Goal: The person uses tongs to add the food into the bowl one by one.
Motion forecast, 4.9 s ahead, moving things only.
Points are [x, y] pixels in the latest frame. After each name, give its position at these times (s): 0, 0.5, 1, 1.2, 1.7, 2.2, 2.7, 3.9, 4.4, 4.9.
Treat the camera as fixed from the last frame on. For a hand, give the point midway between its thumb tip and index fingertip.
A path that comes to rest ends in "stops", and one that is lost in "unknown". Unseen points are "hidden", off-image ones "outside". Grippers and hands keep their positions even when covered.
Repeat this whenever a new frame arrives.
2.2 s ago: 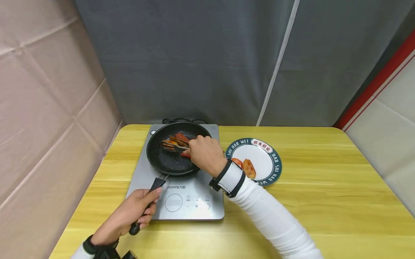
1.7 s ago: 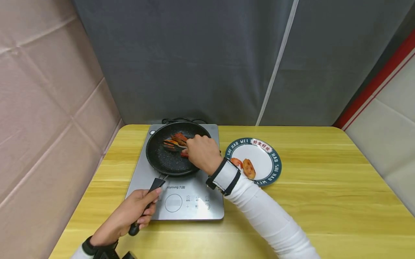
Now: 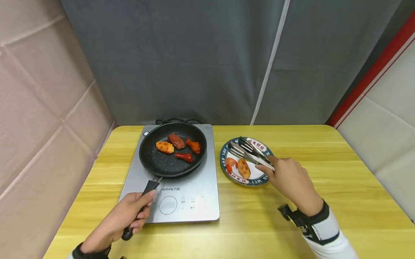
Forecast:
metal tongs: [256, 158] [265, 174] [263, 178] [263, 178] [265, 174] [249, 162] [207, 156] [178, 161] stops
orange chicken wing: [244, 168] [244, 168] [244, 168] [244, 167] [245, 164] [225, 148] [181, 146] [157, 157] stops
right hand: [263, 165] [273, 184] [270, 188] [271, 187] [272, 184] [257, 174] [214, 165] [183, 170] [185, 170] [187, 169]

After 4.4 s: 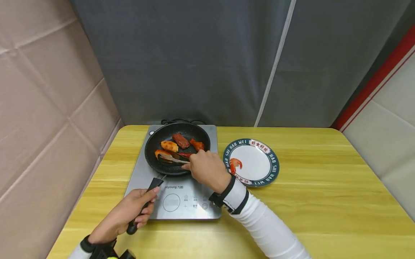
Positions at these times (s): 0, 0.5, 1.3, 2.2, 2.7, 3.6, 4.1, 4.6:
metal tongs: [182, 160] [184, 161] [203, 149] [262, 166] [262, 169] [261, 170] [260, 168] [262, 162]
red and white shrimp: [235, 165] [235, 165] [235, 165] [235, 165] [235, 165] [237, 157] [236, 157] [237, 152]
right hand: [188, 169] [190, 168] [209, 157] [265, 172] [268, 179] [269, 179] [267, 178] [270, 173]

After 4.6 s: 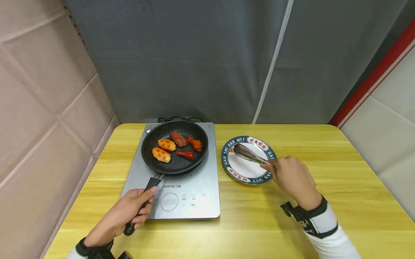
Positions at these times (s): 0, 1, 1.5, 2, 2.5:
metal tongs: [261, 160] [217, 154] [201, 159] stops
red and white shrimp: [235, 150] [190, 152] [176, 162] stops
right hand: [269, 171] [226, 163] [210, 167] [207, 166] [204, 162]

